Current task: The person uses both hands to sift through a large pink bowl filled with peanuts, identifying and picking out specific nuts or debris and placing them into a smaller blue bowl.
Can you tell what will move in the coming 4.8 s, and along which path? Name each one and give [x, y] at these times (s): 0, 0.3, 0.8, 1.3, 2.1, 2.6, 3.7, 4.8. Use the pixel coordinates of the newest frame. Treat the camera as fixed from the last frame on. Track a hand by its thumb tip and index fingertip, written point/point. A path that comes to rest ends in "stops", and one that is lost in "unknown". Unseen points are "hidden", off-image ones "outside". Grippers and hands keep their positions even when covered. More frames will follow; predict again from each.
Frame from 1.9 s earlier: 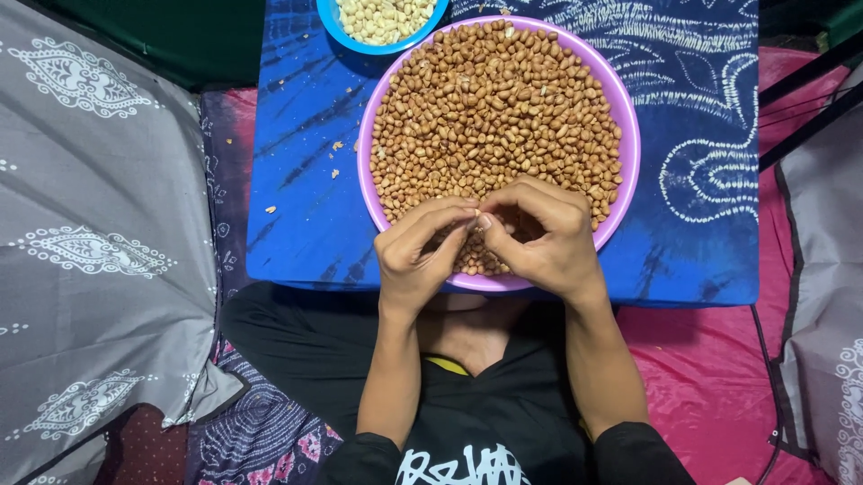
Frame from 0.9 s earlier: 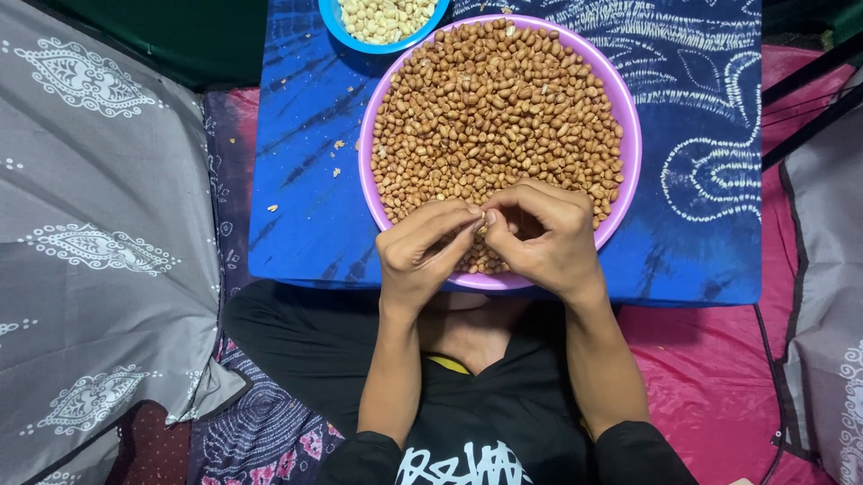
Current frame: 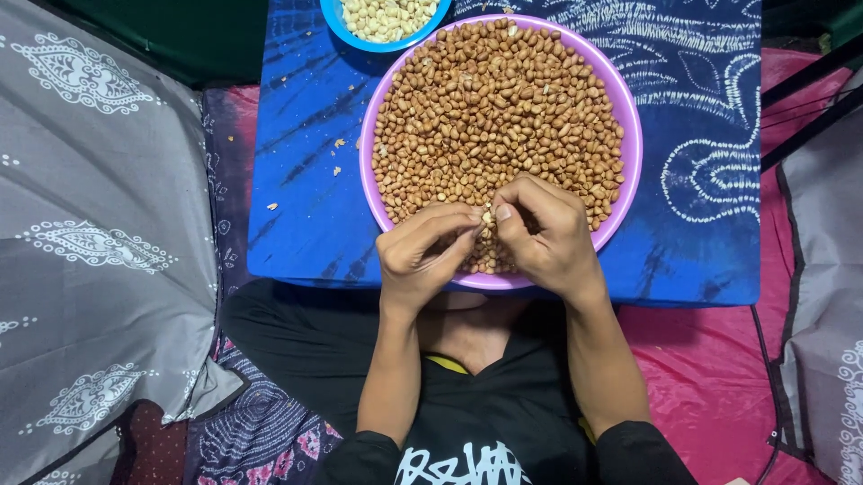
peanut: [487, 217] hidden hidden hidden [478, 214] [474, 223] [474, 215] [470, 212]
left hand: [476, 222]/[476, 224] [470, 209]/[473, 210] [452, 188]/[460, 183] [447, 193]/[459, 194] [464, 215]/[477, 205] [465, 222]/[473, 224] [471, 218]/[478, 215] [466, 216]/[473, 213]
right hand: [500, 202]/[492, 215] [505, 189]/[492, 205] [490, 216]/[478, 199] [487, 222]/[477, 215] [487, 219]/[483, 210] [485, 222]/[479, 217] [483, 216]/[481, 217] [486, 215]/[475, 209]

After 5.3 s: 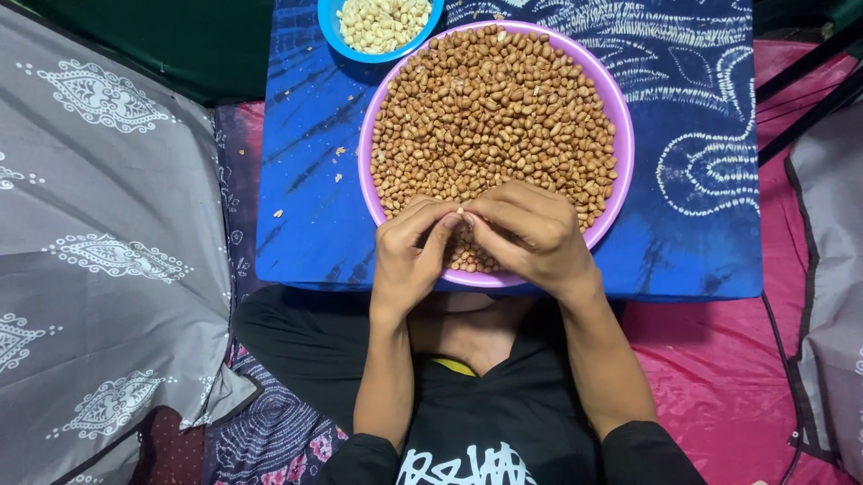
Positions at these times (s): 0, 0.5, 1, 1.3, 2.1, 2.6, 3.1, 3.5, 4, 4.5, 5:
peanut: [460, 212] [463, 214] [468, 219] [465, 214] [463, 216] [468, 222] [469, 223] [469, 225] [470, 224] [458, 228] [440, 208]
left hand: [454, 212]/[468, 210] [459, 211]/[470, 215] [462, 215]/[469, 216] [459, 215]/[465, 212] [461, 216]/[466, 211] [462, 222]/[470, 223] [465, 224]/[472, 220] [467, 223]/[474, 222] [468, 225]/[472, 223] [461, 229]/[461, 230] [441, 212]/[444, 213]
right hand: [473, 215]/[465, 212] [469, 211]/[468, 209] [476, 214]/[470, 211] [473, 214]/[471, 212] [483, 214]/[470, 215] [476, 216]/[477, 223] [475, 213]/[474, 220] [470, 218]/[478, 225] [474, 213]/[475, 220] [480, 207]/[492, 226] [465, 217]/[451, 203]

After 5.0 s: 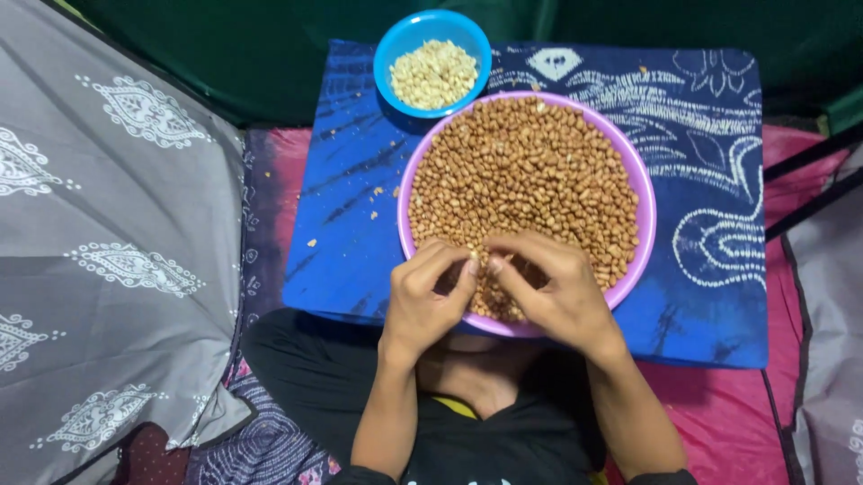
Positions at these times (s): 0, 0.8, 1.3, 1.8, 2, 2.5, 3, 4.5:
left hand: [475, 259]/[476, 260] [442, 62]/[443, 69] [442, 77]/[430, 79] [524, 249]/[492, 160] [494, 243]/[497, 162] [493, 232]/[519, 173] [508, 206]/[531, 180] [437, 216]/[499, 126]
right hand: [496, 265]/[484, 251] [464, 72]/[462, 74] [501, 70]/[484, 66] [531, 253]/[543, 157] [542, 248]/[546, 162] [567, 227]/[546, 171] [547, 203]/[541, 180] [586, 192]/[559, 147]

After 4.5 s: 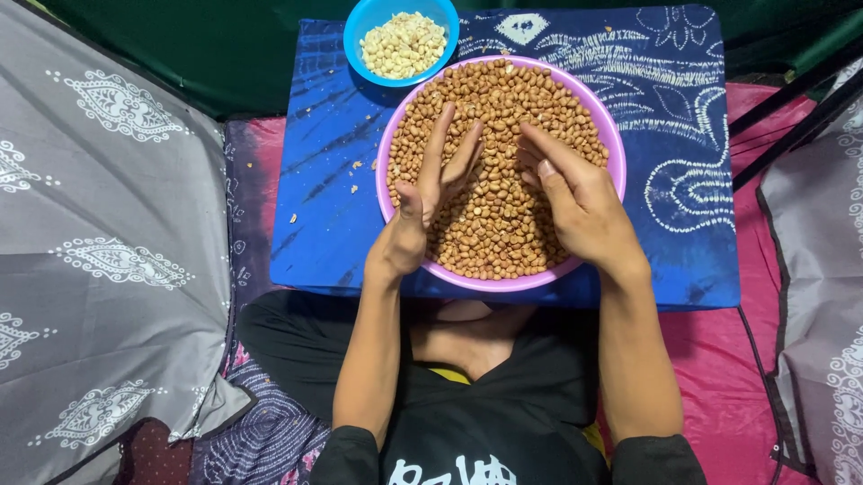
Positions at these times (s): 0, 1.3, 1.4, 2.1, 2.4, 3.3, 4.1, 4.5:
left hand: [396, 189]/[457, 104] [474, 185]/[474, 174] [475, 185]/[476, 175] [463, 191]/[472, 178] [454, 184]/[465, 179] [475, 196]/[481, 185] [473, 196]/[480, 191] [474, 200]/[481, 195]
right hand: [549, 168]/[520, 126] [498, 186]/[493, 178] [498, 183]/[496, 176] [512, 180]/[508, 169] [508, 180]/[505, 166] [496, 197]/[491, 184] [492, 205]/[486, 197] [493, 206]/[486, 202]

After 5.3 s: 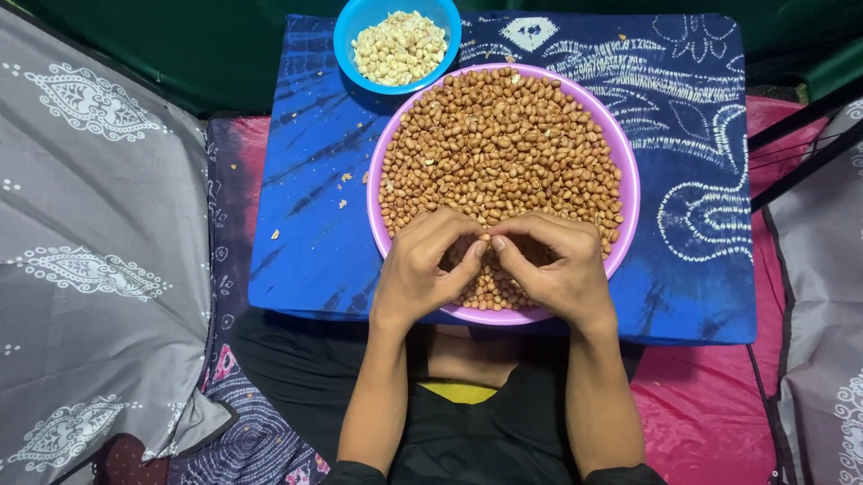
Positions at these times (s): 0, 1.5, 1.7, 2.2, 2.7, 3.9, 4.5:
right hand: [500, 240]/[494, 240] [500, 237]/[497, 244] [501, 238]/[498, 244] [516, 230]/[498, 243] [503, 242]/[495, 247] [497, 242]/[491, 240] [493, 241]/[488, 244]

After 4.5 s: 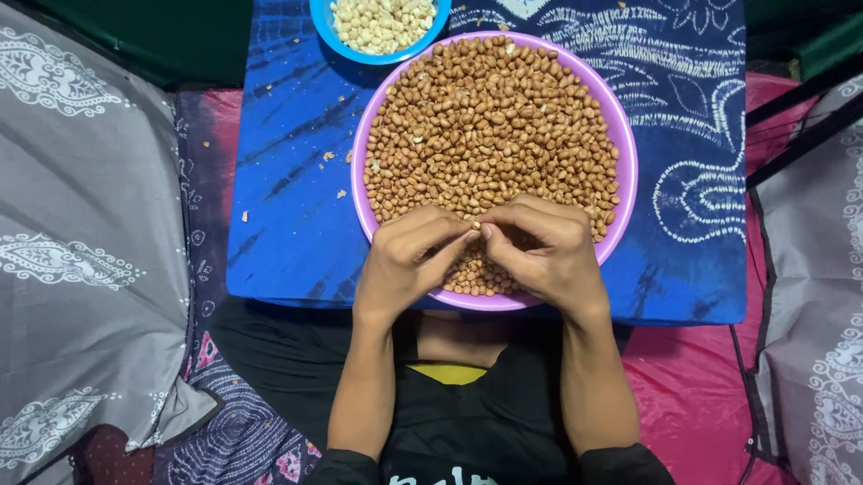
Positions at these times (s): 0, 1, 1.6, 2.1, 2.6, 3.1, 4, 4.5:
right hand: [484, 224]/[478, 228] [487, 218]/[477, 222] [479, 228]/[478, 219] [500, 216]/[488, 228] [479, 226]/[470, 222] stops

